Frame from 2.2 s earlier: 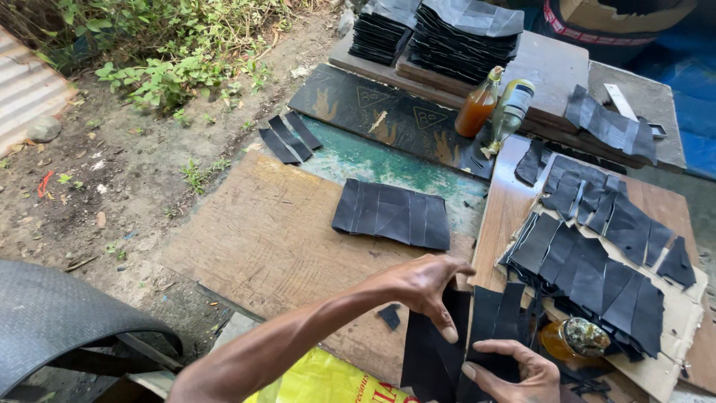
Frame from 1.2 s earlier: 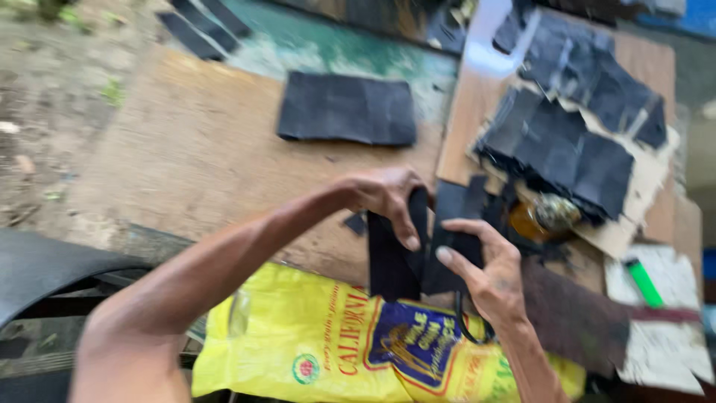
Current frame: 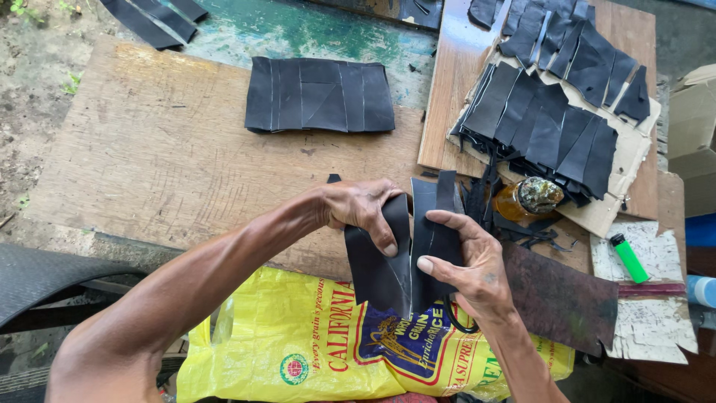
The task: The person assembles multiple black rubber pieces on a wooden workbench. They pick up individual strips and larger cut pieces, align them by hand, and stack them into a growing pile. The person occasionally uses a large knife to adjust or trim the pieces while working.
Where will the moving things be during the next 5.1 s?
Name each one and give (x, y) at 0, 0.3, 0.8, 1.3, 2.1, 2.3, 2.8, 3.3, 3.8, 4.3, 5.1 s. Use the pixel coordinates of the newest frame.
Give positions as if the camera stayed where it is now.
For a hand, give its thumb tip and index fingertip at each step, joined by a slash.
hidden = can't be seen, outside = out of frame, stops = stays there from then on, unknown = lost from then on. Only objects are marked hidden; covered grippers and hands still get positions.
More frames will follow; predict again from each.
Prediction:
black rubber patchwork panel: (407, 247) (410, 247) (405, 246) (424, 238) (417, 233) (415, 234) (416, 233) (414, 232) (418, 235) stops
left hand: (390, 256)/(415, 232) (392, 257)/(424, 229) (390, 250)/(408, 230) (364, 204)/(400, 200) (409, 255)/(406, 239) (409, 253)/(402, 242) (408, 251)/(399, 248) (404, 246)/(394, 235) (406, 248)/(396, 244) (408, 248)/(399, 232) (413, 244)/(402, 244)
right hand: (421, 266)/(430, 217) (426, 264)/(434, 217) (416, 262)/(427, 217) (434, 257)/(448, 213) (427, 256)/(438, 209) (422, 252)/(441, 208) (418, 249)/(438, 210) (423, 250)/(433, 216) (424, 245)/(437, 217) stops

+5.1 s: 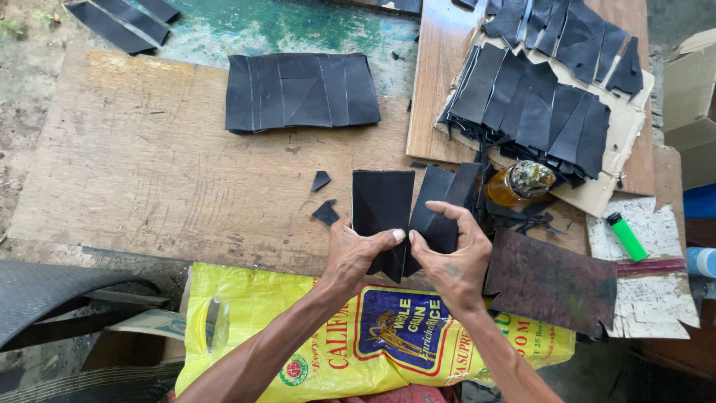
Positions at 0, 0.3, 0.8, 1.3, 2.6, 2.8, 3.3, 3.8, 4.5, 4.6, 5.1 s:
black rubber patchwork panel: (408, 223) (402, 234) (400, 236) (395, 240) (396, 258) (395, 258) (397, 256) (395, 265) (395, 255) stops
left hand: (401, 236)/(391, 235) (389, 217)/(381, 151) (388, 229)/(410, 206) (383, 235)/(405, 210) (388, 249)/(405, 218) (387, 251)/(403, 218) (391, 243)/(405, 210) (393, 247)/(405, 214) (394, 226)/(401, 205) (395, 225)/(402, 205) (398, 218)/(405, 196)
right hand: (412, 232)/(429, 206) (412, 249)/(423, 209) (416, 239)/(422, 206) (418, 253)/(415, 213) (406, 250)/(408, 225) (404, 253)/(408, 225) (409, 243)/(413, 220) (406, 246)/(413, 217) (414, 230)/(418, 207) (413, 229)/(417, 204) (418, 220)/(426, 199)

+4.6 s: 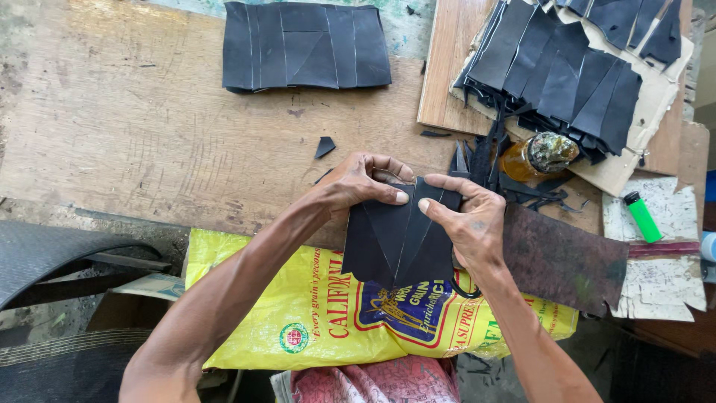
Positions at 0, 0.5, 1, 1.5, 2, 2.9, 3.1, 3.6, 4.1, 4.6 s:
black rubber patchwork panel: (401, 232) (406, 230) (404, 230) (410, 223) (408, 223) (409, 219) (412, 206) (394, 180) (404, 176) (402, 176)
left hand: (402, 199)/(409, 178) (407, 192)/(415, 170) (412, 201)/(420, 174) (399, 200)/(402, 172) (407, 204)/(404, 178) (410, 206)/(406, 183) (399, 220)/(390, 204) (386, 199)/(381, 184) (386, 231)/(365, 209) (387, 229)/(377, 207)
right hand: (422, 204)/(427, 179) (428, 196)/(438, 174) (423, 199)/(437, 176) (426, 204)/(448, 155) (425, 203)/(452, 164) (423, 203)/(447, 162) (429, 204)/(430, 177) (417, 225)/(410, 204) (412, 228)/(418, 203) (404, 225)/(414, 220)

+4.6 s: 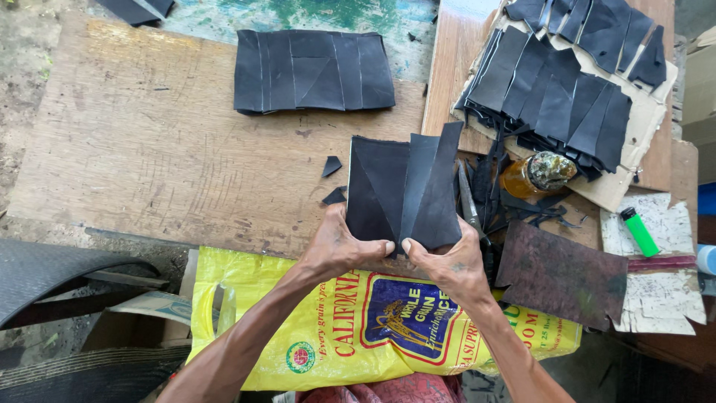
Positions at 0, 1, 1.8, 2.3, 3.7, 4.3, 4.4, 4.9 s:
black rubber patchwork panel: (403, 193) (398, 185) (425, 195) (398, 187) (370, 184) (369, 171) (362, 169) (318, 163)
long black rubber strip: outside outside outside outside (293, 207) stops
narrow black rubber strip: hidden outside outside outside outside (149, 40) (269, 177) hidden
left hand: (389, 244)/(379, 223) (392, 233)/(385, 227) (263, 150)/(264, 129) outside (228, 110)/(243, 109) (146, 118)/(145, 97) (256, 227)/(252, 220) (294, 278)/(288, 258)
right hand: (405, 240)/(415, 235) (401, 230)/(407, 225) (404, 219)/(438, 182) (387, 193)/(406, 170) (371, 212)/(381, 181) (372, 201)/(385, 169) (366, 198)/(376, 168) (333, 203)/(327, 183)

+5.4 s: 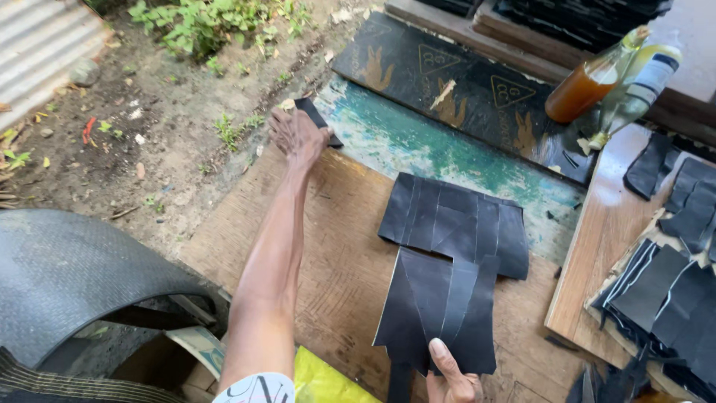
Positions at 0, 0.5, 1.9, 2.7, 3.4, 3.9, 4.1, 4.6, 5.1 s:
black rubber patchwork panel: (439, 311) (476, 288) outside outside outside outside outside stops
narrow black rubber strip: hidden hidden (551, 364) (568, 388) (581, 401) (576, 400) (574, 400) (563, 394) (567, 395)
wider black rubber strip: (317, 120) (347, 174) (398, 345) stops
left hand: (329, 128)/(303, 129) (338, 182)/(319, 157) (512, 377)/(502, 345) outside/(520, 360) outside/(532, 369) outside/(530, 369) outside/(530, 371) outside/(522, 365) outside/(529, 370)
right hand: (440, 349)/(461, 319) (479, 326)/(482, 294) outside outside outside/(596, 402) outside outside outside outside

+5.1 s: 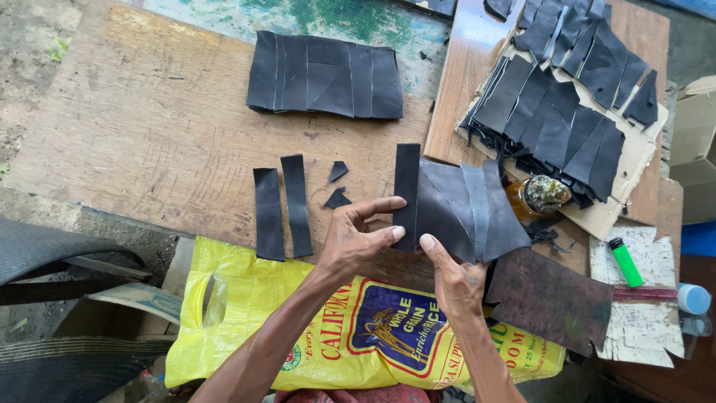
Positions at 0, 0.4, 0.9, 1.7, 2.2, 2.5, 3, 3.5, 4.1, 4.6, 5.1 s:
black rubber patchwork panel: (470, 210) (465, 208) (452, 207) (448, 204) (451, 208) (410, 204) (450, 248) (461, 254) (461, 255) (456, 255) (455, 260)
narrow black rubber strip: (406, 196) (397, 199) (388, 210) (388, 212) (384, 208) (370, 194) (380, 205) (395, 231) (394, 232) (395, 231) (395, 237)
left hand: (402, 233)/(403, 199) (401, 234)/(395, 193) (397, 241)/(398, 194) (401, 237)/(395, 194) (402, 232)/(391, 188) (382, 227)/(382, 176) (389, 243)/(393, 195) (397, 247)/(403, 216) (395, 252)/(403, 218) (398, 248)/(405, 217) (395, 242)/(398, 209)
right hand: (427, 241)/(444, 218) (416, 240)/(430, 224) (416, 235)/(435, 215) (414, 232)/(429, 217) (409, 239)/(412, 234) (439, 279)/(439, 253) (424, 225)/(437, 188) (430, 225)/(435, 206) (426, 225)/(428, 202) (422, 227)/(424, 204) (422, 232)/(424, 210)

